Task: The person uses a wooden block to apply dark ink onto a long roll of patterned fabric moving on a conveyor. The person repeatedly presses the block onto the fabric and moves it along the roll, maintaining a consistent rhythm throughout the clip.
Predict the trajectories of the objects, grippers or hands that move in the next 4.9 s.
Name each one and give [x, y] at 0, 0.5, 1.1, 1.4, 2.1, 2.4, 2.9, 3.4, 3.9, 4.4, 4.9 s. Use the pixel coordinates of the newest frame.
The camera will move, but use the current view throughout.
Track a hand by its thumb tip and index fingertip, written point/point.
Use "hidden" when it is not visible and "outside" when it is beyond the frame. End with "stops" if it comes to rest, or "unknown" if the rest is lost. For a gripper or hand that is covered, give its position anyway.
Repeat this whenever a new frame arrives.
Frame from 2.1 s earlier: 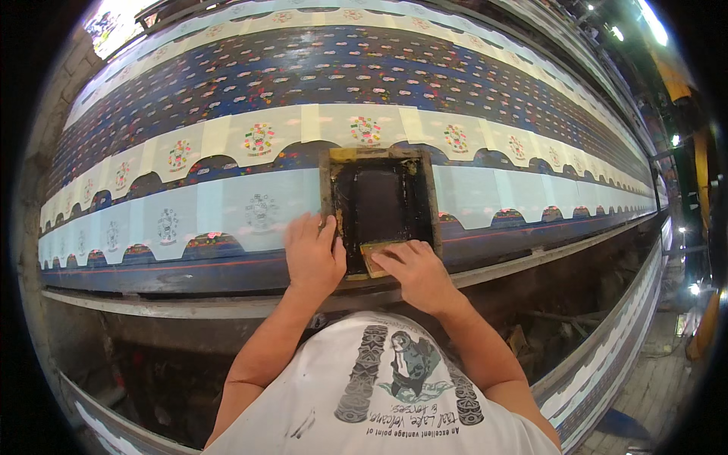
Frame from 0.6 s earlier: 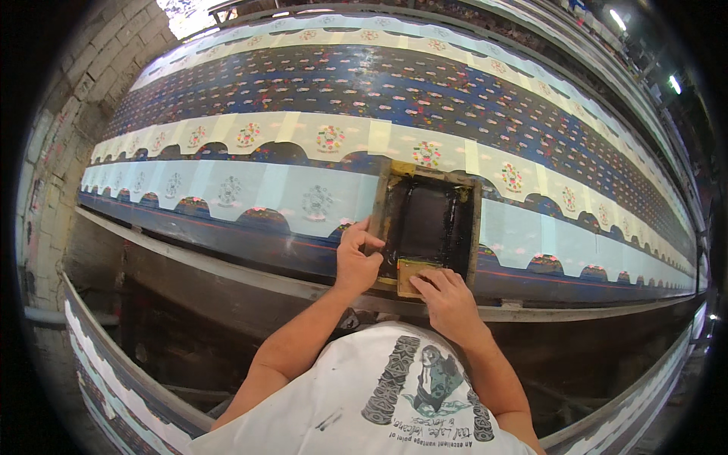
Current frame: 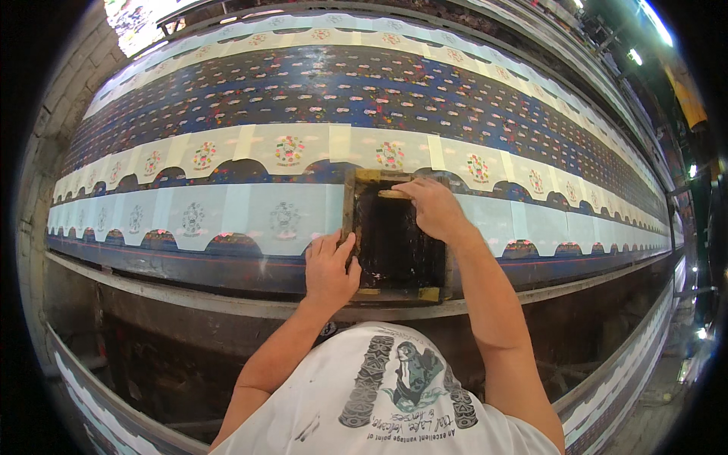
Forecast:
wooden screen-printing frame: [398, 237] [397, 233] [415, 233] [470, 235] [483, 233] [486, 237] [488, 239] [487, 237] [497, 236] [546, 240] [538, 237]
wooden block squeegee: [403, 193] [397, 268] [415, 287] [415, 287] [496, 280] [500, 247] [492, 213] [493, 270] [500, 282] [500, 282] [548, 275]
left hand: [352, 261]/[351, 236] [352, 260]/[353, 237] [365, 266]/[369, 250] [425, 266]/[431, 254] [448, 266]/[452, 257] [449, 267]/[450, 240] [455, 261]/[454, 238] [452, 259]/[453, 236] [457, 265]/[464, 252] [513, 262]/[519, 253] [512, 261]/[517, 253]
right hand: [416, 202]/[398, 188] [411, 283]/[392, 264] [453, 294]/[458, 275] [497, 291]/[502, 276] [502, 292]/[493, 279] [514, 250]/[499, 243] [504, 222]/[487, 208] [503, 281]/[491, 267] [526, 284]/[525, 270] [579, 278]/[563, 275] [551, 286]/[552, 275]

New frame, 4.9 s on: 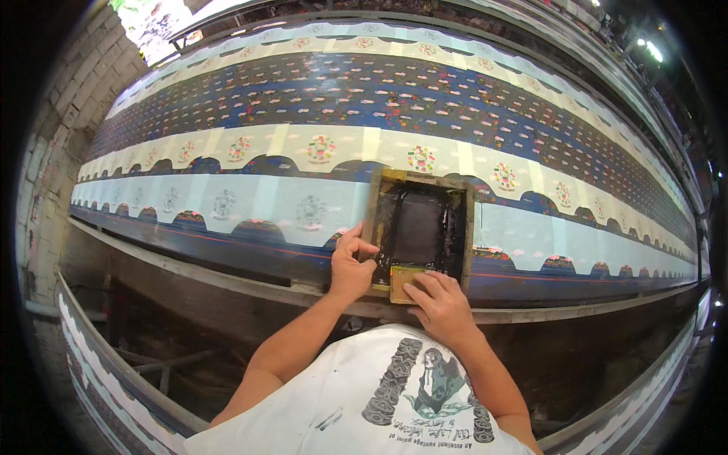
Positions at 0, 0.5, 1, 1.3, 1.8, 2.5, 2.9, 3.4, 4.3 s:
wooden screen-printing frame: [419, 233] [420, 236] [417, 236] [419, 237] [438, 234] [524, 251] stops
wooden block squeegee: [413, 286] [426, 212] [418, 248] [415, 281] [435, 287] [435, 287] [526, 290] [561, 239] [532, 241]
left hand: [370, 260]/[374, 249] [375, 254]/[373, 227] [374, 252]/[373, 229] [373, 258]/[376, 228] [386, 260]/[391, 247] [486, 273]/[491, 265] [486, 271]/[490, 260] [497, 267]/[496, 246] [493, 265]/[495, 244]
right hand: [416, 303]/[410, 286] [441, 219]/[427, 207] [432, 264]/[414, 245] [426, 297]/[410, 276] [470, 302]/[477, 283] [547, 306]/[552, 291] [532, 306]/[531, 289] [556, 246]/[560, 239] [543, 250]/[531, 237]

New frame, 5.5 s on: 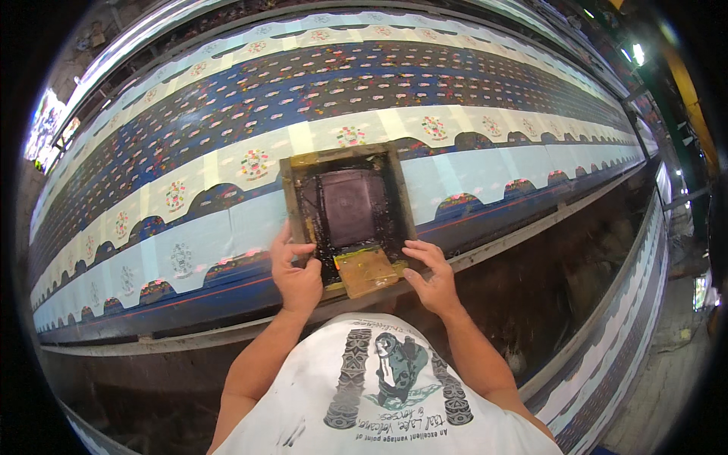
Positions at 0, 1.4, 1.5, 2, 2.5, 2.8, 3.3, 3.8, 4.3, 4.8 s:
wooden screen-printing frame: [349, 217] [408, 206] [408, 206] [407, 205] [411, 203] [448, 190] [482, 184] stops
wooden block squeegee: [366, 271] [403, 167] [404, 175] [421, 238] [427, 247] [427, 247] [503, 221] [511, 210] [482, 156] [498, 209]
left hand: [312, 259]/[312, 248] [380, 231]/[364, 212] [381, 232]/[365, 212] [373, 234]/[363, 210] [372, 241]/[372, 222] [418, 228]/[421, 213] [459, 218]/[462, 206] [460, 218]/[460, 207] [460, 219]/[463, 213] [461, 217]/[464, 213]
right hand: [404, 273]/[405, 251] [419, 169]/[402, 161] [421, 178]/[401, 170] [438, 246]/[419, 234] [461, 240]/[462, 220] [489, 235]/[489, 218] [512, 238]/[511, 223] [519, 209]/[508, 203] [491, 159]/[479, 152] [510, 213]/[498, 205]

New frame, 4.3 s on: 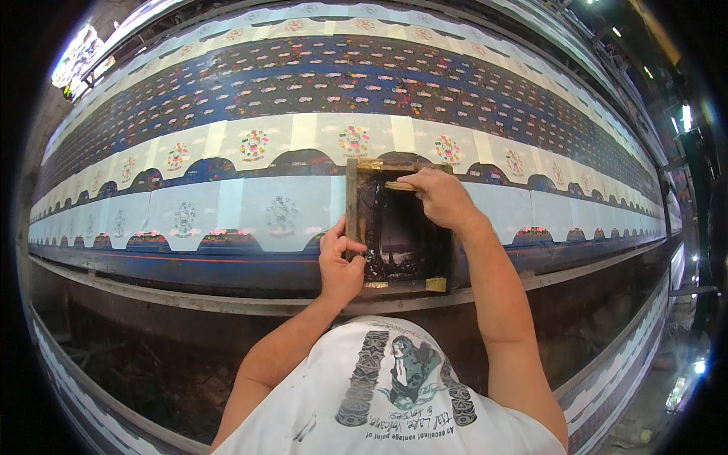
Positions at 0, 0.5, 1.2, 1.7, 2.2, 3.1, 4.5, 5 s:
wooden screen-printing frame: [399, 227] [401, 227] [433, 221] [496, 225] [490, 223] [496, 227] [553, 222] [559, 226]
wooden block squeegee: [407, 187] [404, 259] [434, 277] [434, 277] [506, 268] [514, 219] [590, 261] [590, 261]
left hand: [357, 256]/[361, 251] [358, 255]/[360, 251] [385, 254]/[389, 248] [461, 248]/[465, 243] [455, 247]/[457, 234] [467, 239]/[461, 219] [526, 245]/[534, 236] [531, 244]/[535, 236]
right hand: [421, 193]/[405, 180] [420, 270]/[401, 255] [465, 277]/[472, 257] [519, 270]/[524, 254] [504, 279]/[501, 266] [510, 223]/[497, 213] [564, 269]/[569, 255] [572, 267]/[576, 255]

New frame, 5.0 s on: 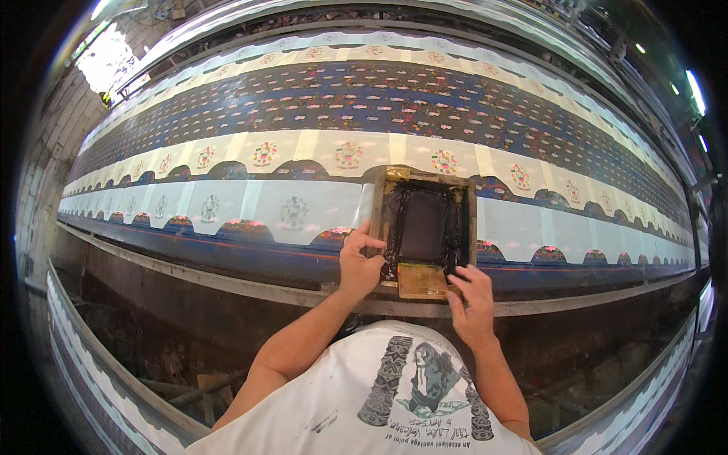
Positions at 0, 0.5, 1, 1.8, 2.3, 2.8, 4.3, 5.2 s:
wooden screen-printing frame: [422, 233] [423, 233] [422, 237] [424, 235] [426, 234] [492, 238] [516, 243] [515, 242]
wooden block squeegee: [423, 281] [427, 266] [431, 194] [420, 273] [432, 289] [432, 289] [519, 225] [516, 284]
left hand: [379, 257]/[381, 245] [374, 257]/[374, 228] [381, 247]/[379, 227] [379, 252]/[380, 226] [376, 258]/[382, 236] [447, 262]/[454, 248] [480, 263]/[482, 236] [478, 264]/[484, 237]
right hand: [448, 297]/[452, 278] [450, 270]/[434, 260] [447, 205]/[432, 195] [425, 304]/[422, 283] [458, 299]/[464, 281] [515, 305]/[521, 285] [535, 229]/[523, 221] [524, 298]/[517, 282]

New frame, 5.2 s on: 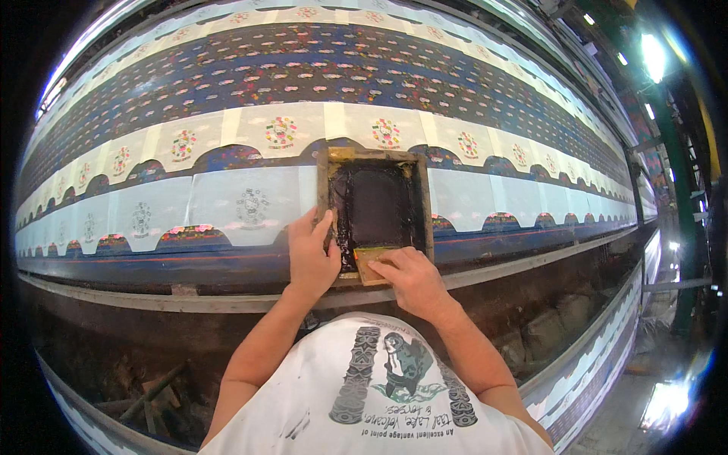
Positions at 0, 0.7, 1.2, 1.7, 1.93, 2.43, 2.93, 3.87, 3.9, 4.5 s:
wooden screen-printing frame: [374, 214] [425, 208] [465, 210] [464, 206] [468, 208] [469, 210] [466, 209] [524, 212] [525, 212] [521, 206]
wooden block squeegee: [379, 265] [430, 260] [430, 260] [479, 249] [476, 210] [470, 205] [472, 255] [526, 249] [526, 249] [531, 240]
left hand: [329, 244]/[329, 212] [378, 246]/[385, 231] [425, 242]/[432, 230] [432, 240]/[435, 223] [433, 237]/[433, 211] [439, 232]/[439, 212] [432, 237]/[434, 210] [497, 236]/[502, 226] [498, 236]/[503, 226] [498, 234]/[501, 213]
right hand: [390, 281]/[376, 263] [459, 270]/[463, 251] [490, 266]/[493, 252] [491, 255]/[480, 245] [489, 213]/[479, 206] [484, 211]/[470, 200] [482, 268]/[477, 253] [542, 252]/[544, 241] [543, 252]/[545, 241] [544, 242]/[537, 234]

